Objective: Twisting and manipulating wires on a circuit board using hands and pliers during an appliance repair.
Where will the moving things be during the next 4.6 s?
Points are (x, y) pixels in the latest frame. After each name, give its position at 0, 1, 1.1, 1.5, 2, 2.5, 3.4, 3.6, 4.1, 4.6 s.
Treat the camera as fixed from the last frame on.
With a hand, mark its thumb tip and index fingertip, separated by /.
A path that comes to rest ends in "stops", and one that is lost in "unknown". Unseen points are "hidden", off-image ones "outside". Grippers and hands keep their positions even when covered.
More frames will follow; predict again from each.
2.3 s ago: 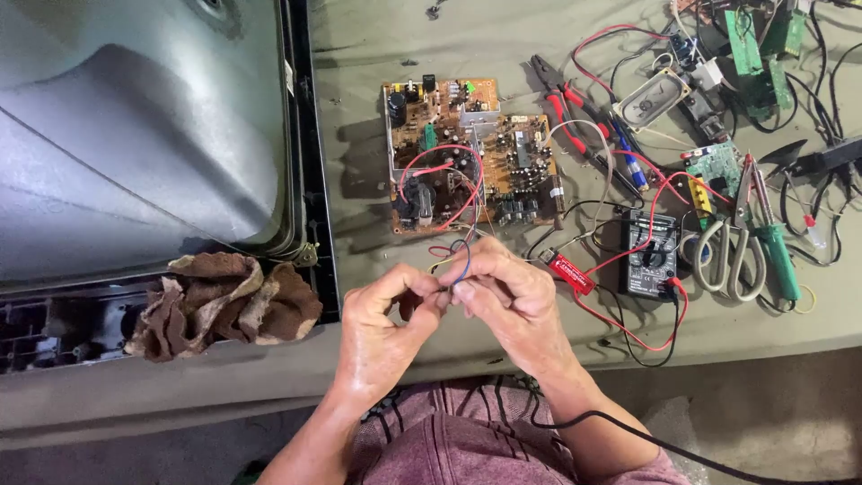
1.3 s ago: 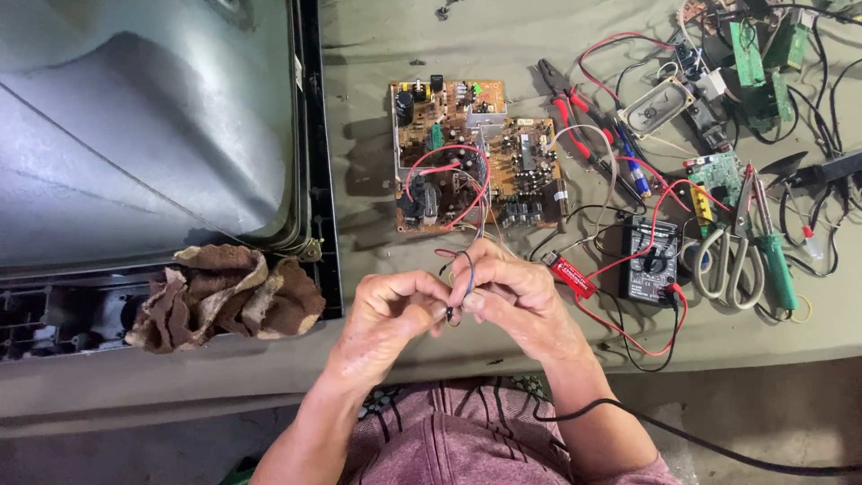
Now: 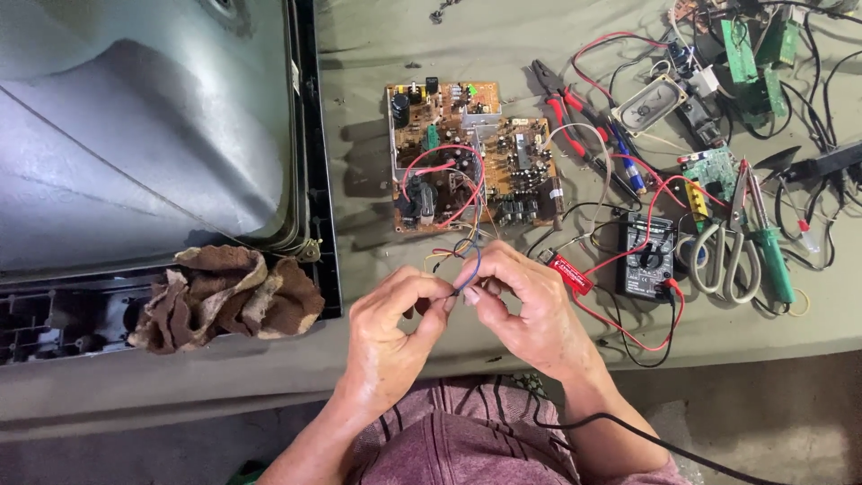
left hand: (445, 297)/(448, 298) (429, 310)/(444, 305) (436, 310)/(443, 312) (435, 303)/(444, 303) (442, 302)/(439, 292) (435, 297)/(441, 296) (440, 301)/(437, 291) (450, 295)/(446, 294) (454, 314)/(451, 318) (449, 298)/(451, 309)

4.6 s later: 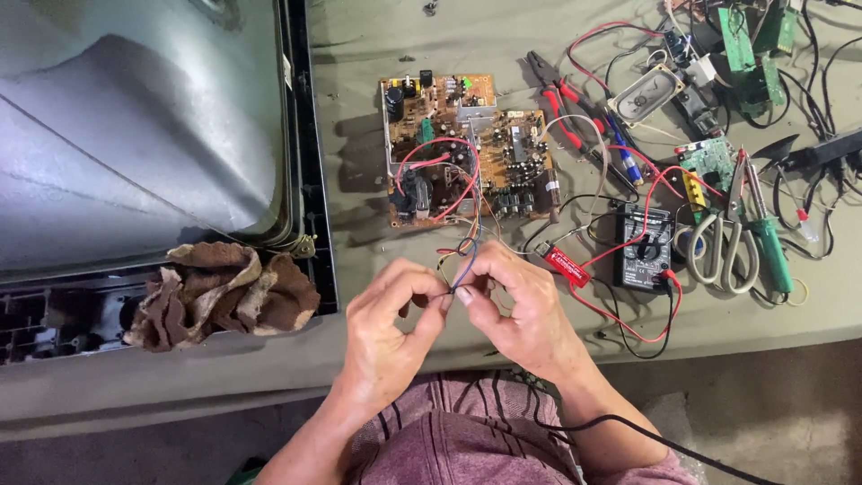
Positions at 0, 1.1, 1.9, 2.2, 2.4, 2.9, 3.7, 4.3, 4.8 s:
bundle of thin colored wires: (462, 265) (456, 266) (457, 264) (457, 262) (457, 261) (451, 257) (462, 274) (456, 286) (461, 305)
left hand: (444, 290)/(447, 301) (432, 294)/(435, 286) (434, 293)/(432, 294) (443, 296)/(444, 295) (446, 299)/(447, 299) (436, 292)/(439, 293) (448, 312)/(447, 318) (444, 325)/(447, 327) (454, 343)/(461, 337)
right hand: (459, 283)/(458, 288) (460, 281)/(458, 282) (459, 284)/(459, 292) (458, 280)/(456, 286) (459, 278)/(458, 283) (457, 285)/(461, 286) (478, 304)/(473, 304) (474, 321)/(466, 330) (478, 360)/(480, 353)

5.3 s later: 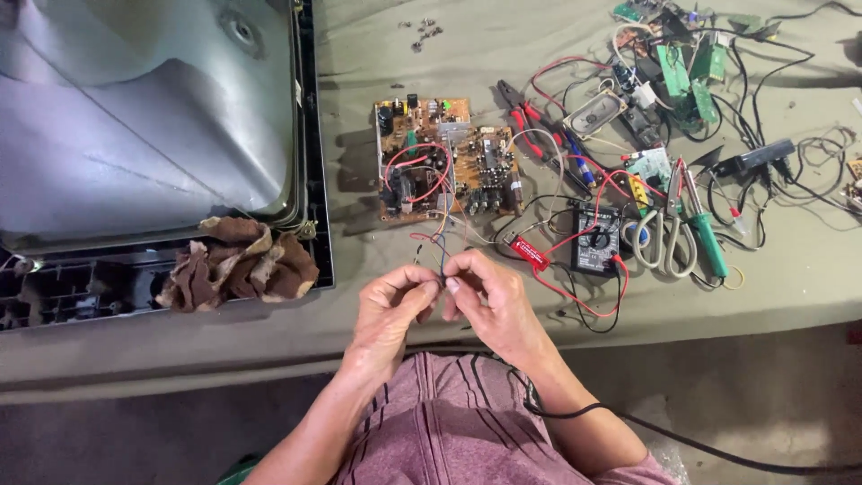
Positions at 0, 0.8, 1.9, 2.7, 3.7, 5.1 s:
bundle of thin colored wires: (440, 256) (454, 188) (447, 179) (447, 205) (434, 186) (427, 177)
gray-handled scissors: (669, 218) (669, 218) (669, 218) (669, 218) (669, 209) (477, 248)
left hand: (433, 287)/(437, 285) (450, 208)/(454, 198) (453, 200)/(445, 199) (438, 209)/(434, 204) (433, 191)/(424, 196) (424, 183)/(424, 192)
right hand: (450, 281)/(445, 281) (461, 212)/(465, 160) (459, 202)/(453, 206) (670, 239)/(682, 229) (659, 226)/(677, 224) (467, 274)/(493, 224)

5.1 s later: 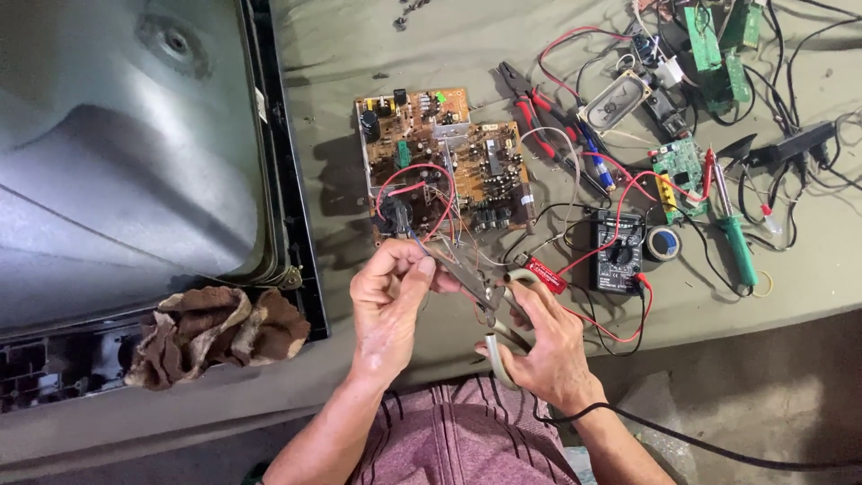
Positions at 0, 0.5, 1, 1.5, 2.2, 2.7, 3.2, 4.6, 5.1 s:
right hand: (481, 339)/(509, 283) (488, 334)/(513, 280) (480, 329)/(516, 279) (491, 319)/(513, 282) (471, 332)/(508, 280) (486, 324)/(508, 283) (463, 337)/(505, 283) (477, 324)/(505, 281) (480, 317)/(506, 282)

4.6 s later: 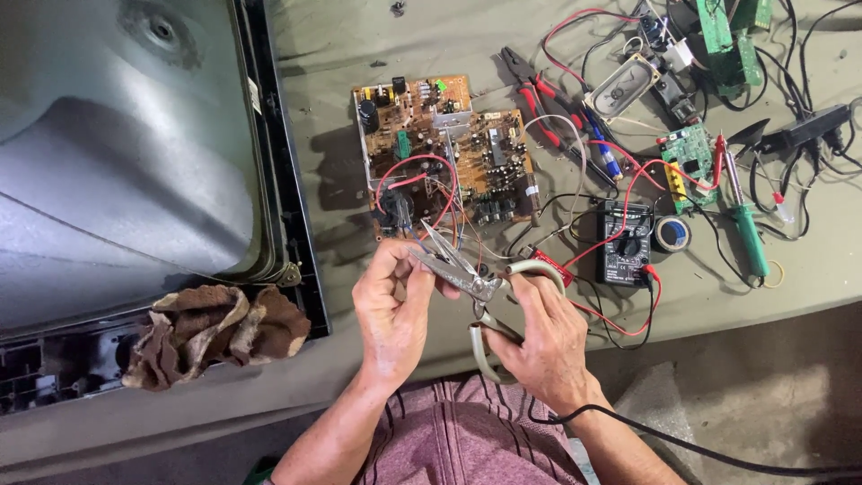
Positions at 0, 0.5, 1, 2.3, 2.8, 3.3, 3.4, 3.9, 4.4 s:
gray-handled scissors: (483, 290) (484, 289) (485, 289) (485, 289) (489, 293) (700, 205) (724, 211) (707, 216) (699, 224)
left hand: (428, 261)/(433, 270) (427, 259)/(429, 270) (430, 266)/(432, 267) (427, 264)/(431, 268) (427, 261)/(427, 275) (418, 260)/(420, 266) (416, 260)/(418, 262) (433, 269)/(428, 270) (429, 279)/(426, 278)
right hand: (482, 321)/(510, 277) (485, 315)/(511, 278) (462, 337)/(504, 269) (479, 321)/(506, 280) (484, 319)/(506, 284) (675, 233)/(714, 231) (694, 232)/(731, 237) (691, 230)/(721, 248) (473, 270)/(458, 257)

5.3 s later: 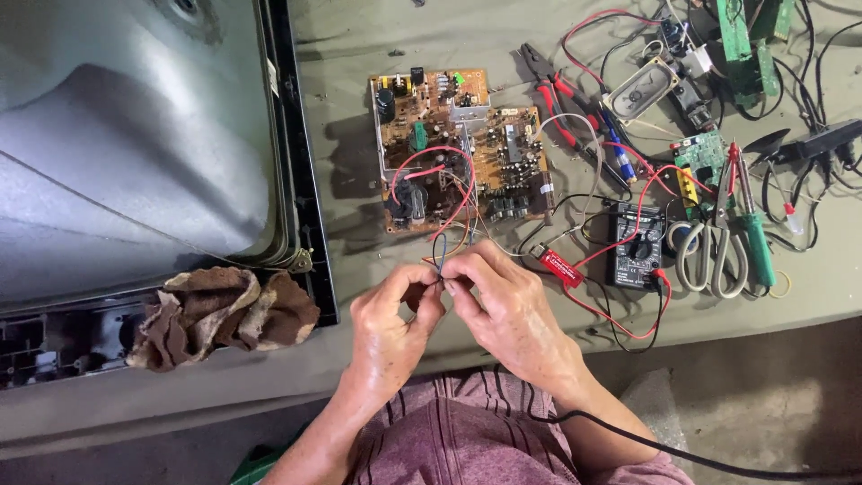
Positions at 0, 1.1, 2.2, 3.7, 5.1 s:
bundle of thin colored wires: (440, 259) (437, 284) (439, 286) (444, 280) (427, 281)
left hand: (435, 286)/(434, 288) (427, 308)/(434, 315) (425, 320)/(428, 318) (434, 315)/(438, 309) (412, 311)/(411, 321)
right hand: (453, 276)/(447, 278) (450, 303)/(448, 310) (447, 307)/(444, 315) (456, 299)/(451, 306) (442, 300)/(436, 306)

